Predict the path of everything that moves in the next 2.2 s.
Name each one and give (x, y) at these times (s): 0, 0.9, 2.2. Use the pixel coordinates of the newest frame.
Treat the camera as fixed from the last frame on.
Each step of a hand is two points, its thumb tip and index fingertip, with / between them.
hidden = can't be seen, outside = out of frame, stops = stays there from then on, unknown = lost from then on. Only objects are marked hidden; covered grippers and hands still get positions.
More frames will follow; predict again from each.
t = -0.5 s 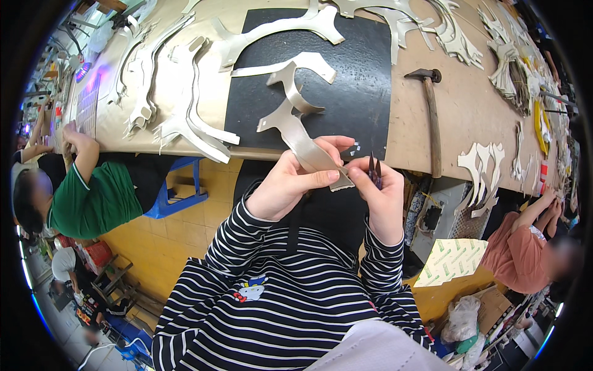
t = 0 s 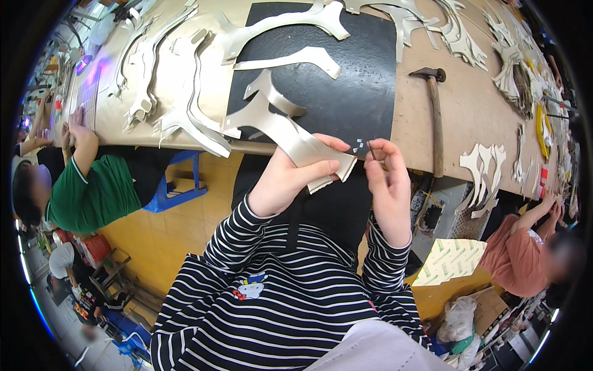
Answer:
purple thread snips: (374, 158) hidden (408, 127)
right hand: (368, 158)/(366, 149) (350, 181)/(343, 181) (314, 72)/(326, 56)

